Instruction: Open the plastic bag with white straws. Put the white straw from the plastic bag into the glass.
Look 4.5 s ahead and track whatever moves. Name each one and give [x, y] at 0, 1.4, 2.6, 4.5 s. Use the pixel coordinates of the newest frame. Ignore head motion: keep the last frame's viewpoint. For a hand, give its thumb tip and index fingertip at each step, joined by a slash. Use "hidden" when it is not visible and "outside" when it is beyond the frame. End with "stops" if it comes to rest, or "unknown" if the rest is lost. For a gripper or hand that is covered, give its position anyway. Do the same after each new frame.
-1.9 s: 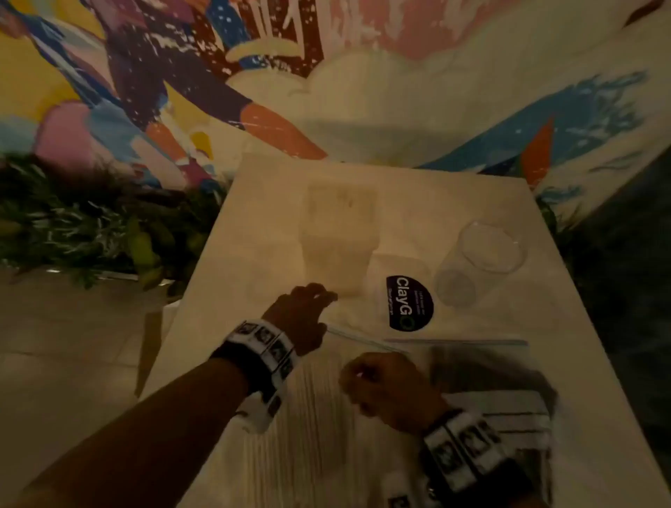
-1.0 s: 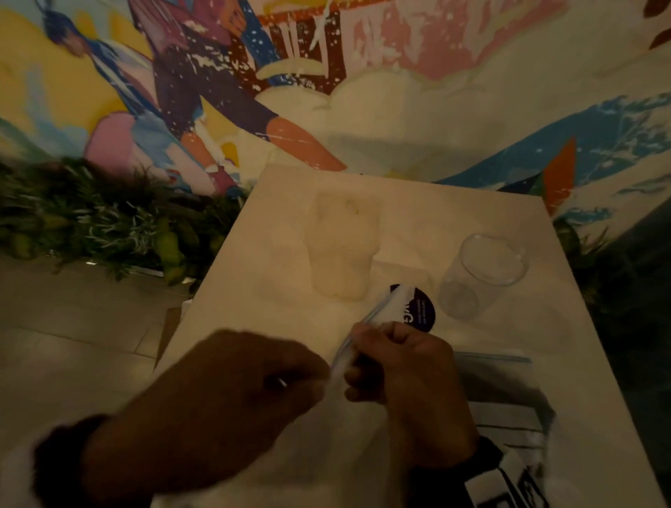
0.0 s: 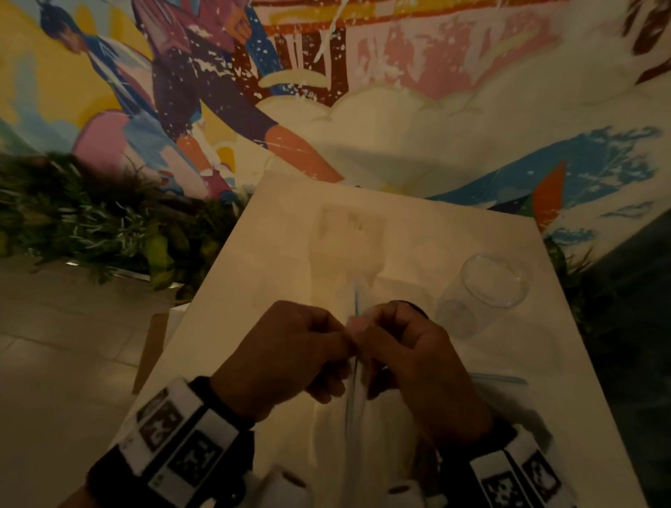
clear zip bag of white straws: [354, 419] [329, 415] [341, 401] [309, 370]
left hand: [356, 332]/[355, 351] [320, 310]/[320, 337] [331, 309]/[335, 350] [304, 428]/[308, 378]
right hand: [351, 324]/[356, 332] [335, 320]/[318, 332] [343, 326]/[339, 339] [320, 386]/[329, 376]

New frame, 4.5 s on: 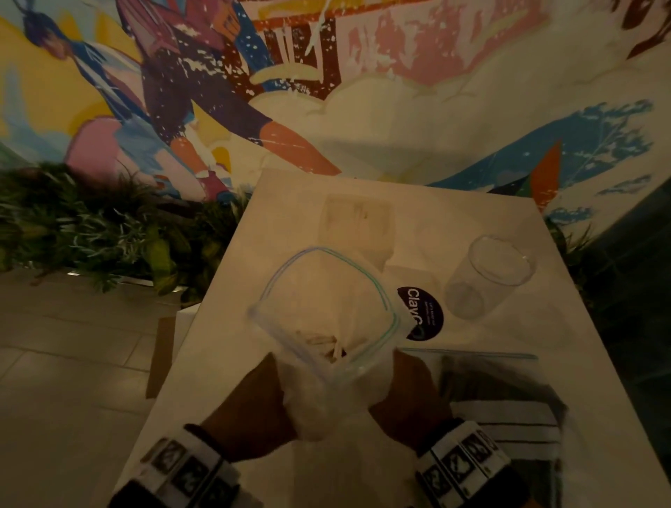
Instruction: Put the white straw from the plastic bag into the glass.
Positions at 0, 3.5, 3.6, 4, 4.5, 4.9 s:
clear zip bag of white straws: [330, 356] hidden [329, 388] [349, 391] [346, 375] [338, 376]

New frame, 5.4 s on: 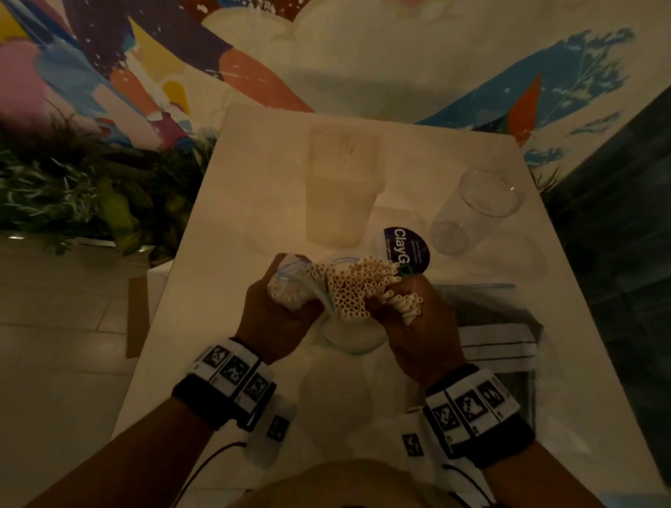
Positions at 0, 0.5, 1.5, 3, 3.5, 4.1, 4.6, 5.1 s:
clear zip bag of white straws: [341, 299] [340, 305] [353, 314] [346, 310] [346, 311] [343, 313] [333, 318] [334, 320]
bunch of white straws: [404, 305] [405, 306] [442, 290] [569, 157] [530, 181] [483, 203] stops
left hand: [325, 299]/[315, 267] [322, 310]/[305, 269] [322, 314]/[322, 284] [323, 300]/[311, 288] [311, 305]/[310, 285] [312, 309]/[307, 287] [314, 324]/[304, 276] [328, 308]/[312, 277]
right hand: [372, 300]/[382, 291] [357, 303]/[370, 299] [414, 275]/[404, 273] [549, 147]/[567, 133] [528, 148]/[512, 165] [514, 177]/[584, 158] [358, 324]/[371, 255] [351, 291]/[343, 277]

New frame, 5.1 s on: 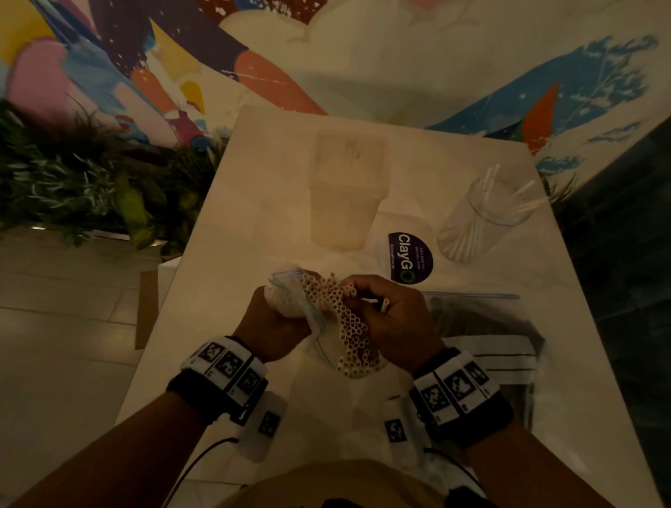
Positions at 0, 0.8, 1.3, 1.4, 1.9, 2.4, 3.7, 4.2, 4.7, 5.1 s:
clear zip bag of white straws: [330, 323] [326, 297] [332, 296] [332, 296] [332, 306] [331, 308] [331, 309] stops
bunch of white straws: hidden [374, 312] [395, 283] [393, 286] [392, 305] [417, 295] [534, 178] [490, 212] hidden hidden
left hand: [326, 311]/[312, 279] [315, 294]/[315, 283] [301, 298]/[301, 288] [302, 299]/[302, 287] [300, 303]/[302, 290] [309, 302]/[303, 293] [300, 305]/[300, 292] [297, 305]/[302, 295] [302, 300]/[299, 292] [312, 296]/[295, 285]
right hand: [348, 295]/[341, 281] [355, 316]/[353, 290] [376, 282]/[375, 274] [372, 285]/[373, 283] [372, 299]/[367, 303] [389, 289]/[397, 291] [560, 125]/[541, 138] [537, 145]/[568, 129] [418, 260]/[416, 194] [325, 340]/[350, 264]

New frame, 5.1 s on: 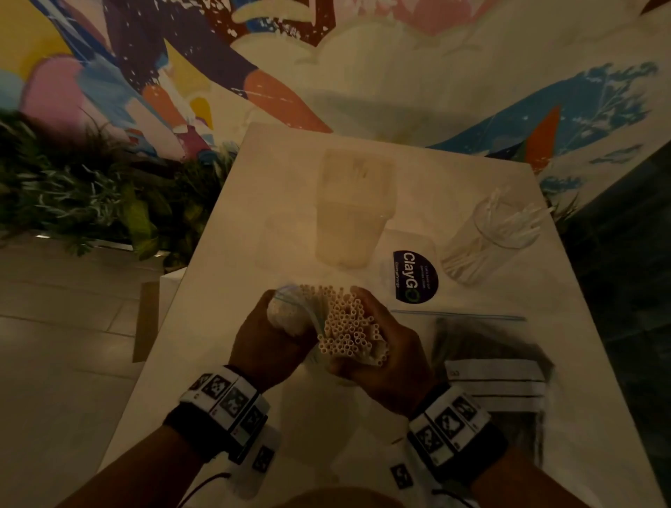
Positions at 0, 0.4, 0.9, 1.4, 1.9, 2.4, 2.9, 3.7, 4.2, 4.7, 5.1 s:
clear zip bag of white straws: [330, 330] [326, 334] [331, 324] [330, 321] [331, 337] [336, 333] [338, 334] stops
bunch of white straws: hidden hidden hidden [381, 330] [378, 310] [387, 302] [403, 301] [453, 285] [603, 162] [555, 207] [524, 215]
left hand: [317, 318]/[299, 304] [312, 365]/[288, 249] [328, 318]/[314, 292] [313, 315]/[302, 297] [330, 358]/[317, 266] [320, 331]/[310, 305] [320, 326]/[310, 305] [316, 328]/[305, 306] stops
right hand: [330, 365]/[357, 286] [340, 329]/[342, 299] [337, 312]/[344, 279] [354, 347]/[392, 284] [363, 310]/[366, 284] [373, 298]/[371, 282] [383, 305]/[389, 301] [447, 269]/[478, 266] [639, 125]/[636, 131] [564, 181]/[598, 173] [559, 165]/[557, 180]

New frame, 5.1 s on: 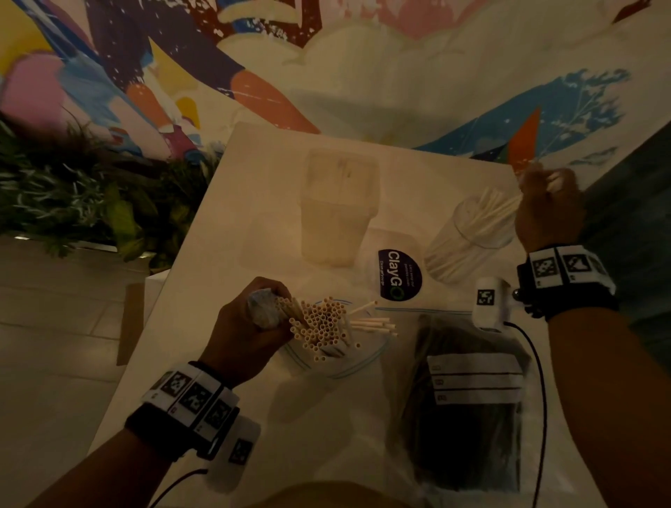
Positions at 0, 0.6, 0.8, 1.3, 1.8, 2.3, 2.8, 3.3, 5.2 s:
left hand: [299, 323]/[289, 303] [298, 324]/[291, 300] [300, 322]/[291, 299] [300, 328]/[286, 279] [314, 356]/[303, 274] [308, 325]/[295, 307] [301, 324]/[291, 306] [297, 321]/[288, 303] unknown
right hand: [532, 165]/[531, 179] [492, 192]/[524, 176] [489, 183]/[534, 163] [362, 376]/[364, 289] [311, 334]/[317, 286] [337, 329]/[370, 285] [350, 308]/[348, 288] [358, 324]/[358, 316] unknown

